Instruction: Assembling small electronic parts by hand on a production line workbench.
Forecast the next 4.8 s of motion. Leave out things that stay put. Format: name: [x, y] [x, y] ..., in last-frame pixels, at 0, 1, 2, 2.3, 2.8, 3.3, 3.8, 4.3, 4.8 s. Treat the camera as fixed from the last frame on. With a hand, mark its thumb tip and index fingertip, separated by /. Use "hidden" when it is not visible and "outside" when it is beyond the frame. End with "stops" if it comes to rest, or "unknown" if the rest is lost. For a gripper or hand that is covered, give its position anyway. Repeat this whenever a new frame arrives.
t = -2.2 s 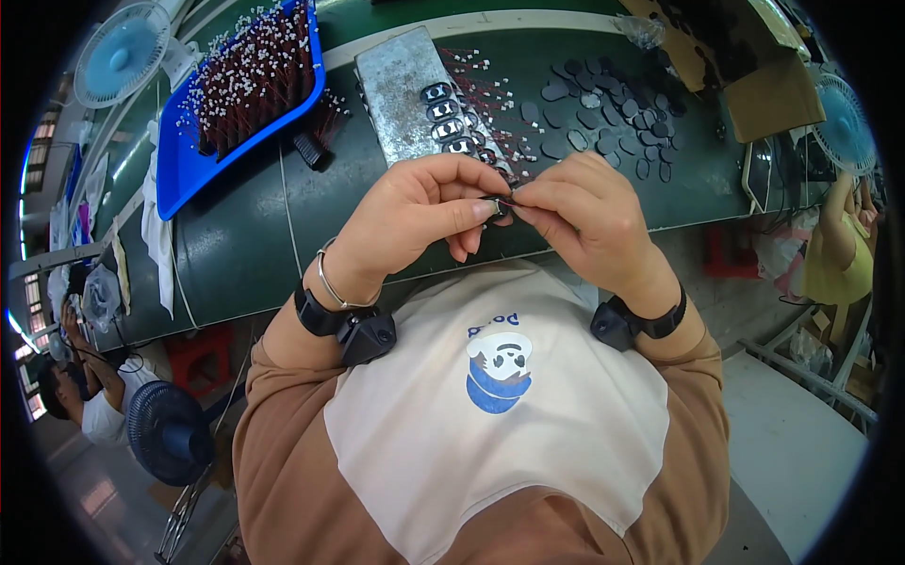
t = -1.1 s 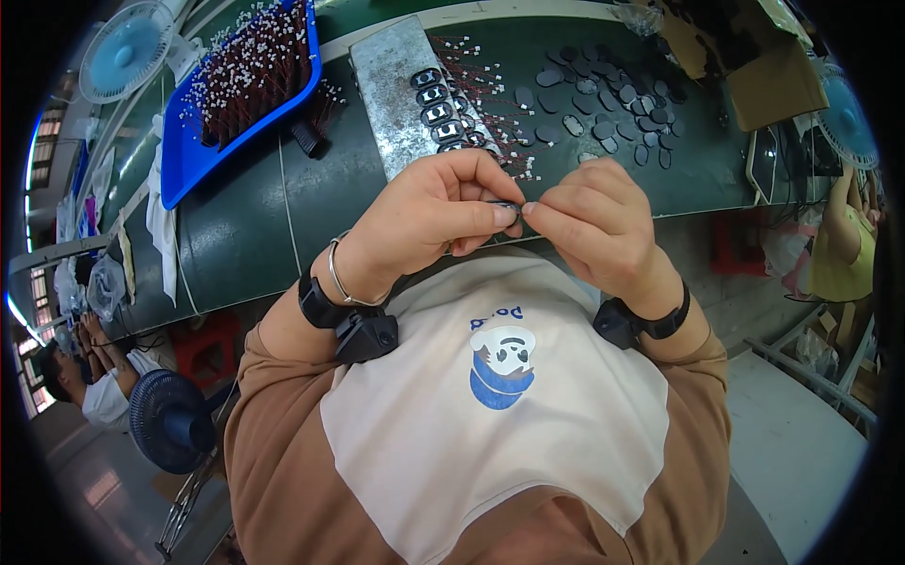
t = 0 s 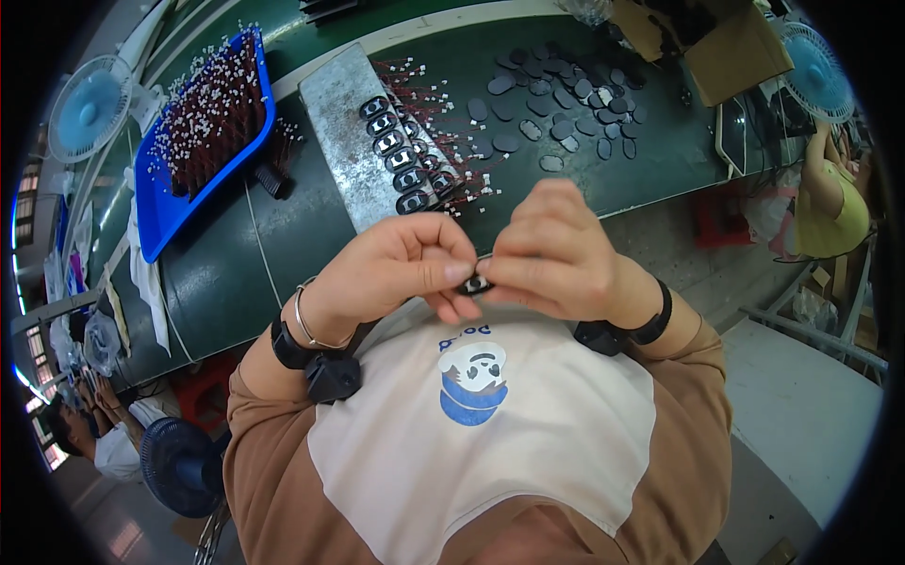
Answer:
black oval housing with red wire: [475, 284] [410, 285] [408, 276] [416, 279] [405, 258] [473, 229] [475, 227] [470, 204] [479, 208]
left hand: [461, 267]/[469, 256] [390, 293]/[416, 261] [389, 282]/[410, 249] [393, 284]/[416, 250] [390, 265]/[419, 228] [454, 235]/[484, 198] [462, 233]/[486, 195] [446, 201]/[470, 178] [458, 201]/[475, 186]
right hand: [497, 292]/[494, 264] [522, 147]/[499, 137] [525, 155]/[539, 138] [520, 155]/[508, 133] [529, 165]/[514, 134] [514, 219]/[506, 176] [505, 227]/[491, 174] [492, 235]/[485, 176] [496, 233]/[490, 187]

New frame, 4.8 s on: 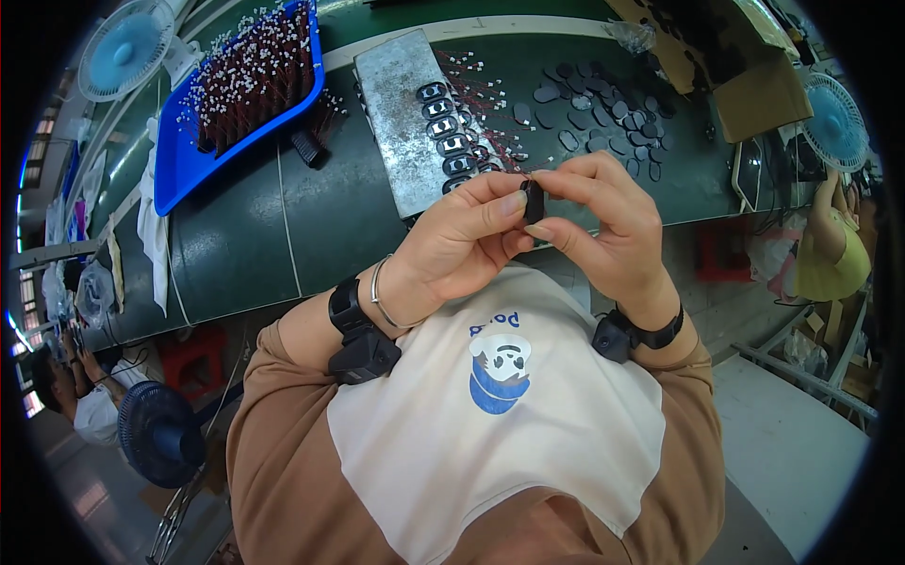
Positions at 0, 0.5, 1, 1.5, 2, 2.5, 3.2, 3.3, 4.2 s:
black oval housing with red wire: [527, 202] [530, 208] [534, 205] [524, 196] [546, 190] [542, 225] [312, 162] [315, 161] hidden
black oval cover: [534, 202] [536, 208] [535, 204] [524, 194] [546, 190] [541, 223] [312, 162] [315, 161] hidden
left hand: [508, 193]/[525, 181] [513, 204]/[530, 189] [525, 221]/[538, 196] [507, 214]/[516, 192] [535, 228]/[535, 191] [532, 240]/[528, 228] [324, 172]/[312, 174] [322, 171]/[308, 174] [432, 83]/[445, 74]
right hand: [539, 228]/[543, 183] [541, 233]/[545, 187] [541, 227]/[543, 193] [534, 228]/[548, 186] [558, 188]/[549, 193] [551, 224]/[560, 218] [567, 205]/[570, 185] [575, 205]/[578, 190] [601, 215]/[604, 214]

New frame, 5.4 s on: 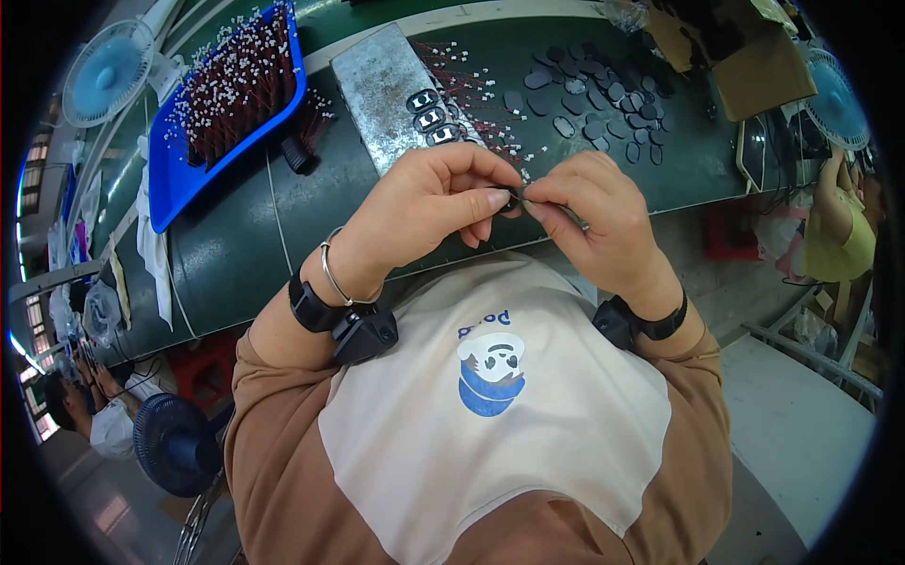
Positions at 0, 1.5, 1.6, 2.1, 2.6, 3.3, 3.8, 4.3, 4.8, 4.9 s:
black oval housing with red wire: [505, 199] [514, 207] [515, 206] [513, 258] [459, 279] [440, 272] [458, 253] [425, 249] [410, 242] [410, 245]
black oval cover: hidden hidden hidden hidden hidden hidden [558, 147] [492, 30] stops
left hand: [501, 192]/[516, 180] [519, 207]/[528, 191] [518, 208]/[529, 190] [502, 248]/[508, 233] [441, 287]/[473, 256] [424, 281]/[450, 244] [441, 255]/[478, 219] [401, 257]/[443, 213] [382, 253]/[419, 208] [382, 252]/[418, 210]
right hand: [541, 207]/[542, 194] [552, 224]/[547, 209] [548, 227]/[549, 206] [533, 264]/[536, 239] [530, 153]/[520, 117] [564, 148]/[562, 122] [543, 151]/[551, 133] [569, 95]/[568, 85] [552, 113]/[546, 97] [548, 124]/[540, 106]

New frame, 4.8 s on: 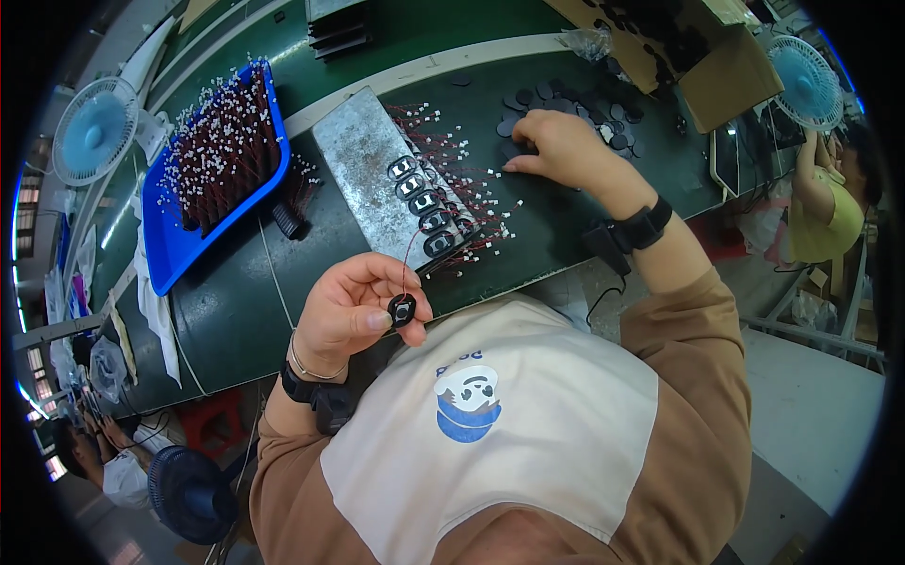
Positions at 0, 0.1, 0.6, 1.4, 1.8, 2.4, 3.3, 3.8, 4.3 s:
black oval housing with red wire: [402, 309] [402, 311] [396, 307] [452, 273] [477, 292] [474, 252] [492, 255] [495, 256] [476, 255]
black oval cover: [511, 150] [511, 154] [511, 168] [495, 240] [495, 259] [489, 256] [498, 255] [499, 256] [476, 253]
left hand: [378, 320]/[407, 275] [378, 319]/[406, 275] [372, 317]/[402, 275] [438, 280]/[469, 244] [460, 301]/[490, 265] [454, 253]/[484, 230] [467, 256]/[494, 236] [474, 255]/[498, 237] [471, 270]/[479, 240]
right hand: [525, 156]/[517, 140] [522, 168]/[513, 151] [520, 179]/[520, 157] [515, 254]/[511, 218] [505, 281]/[499, 236] [495, 288]/[486, 231] unknown

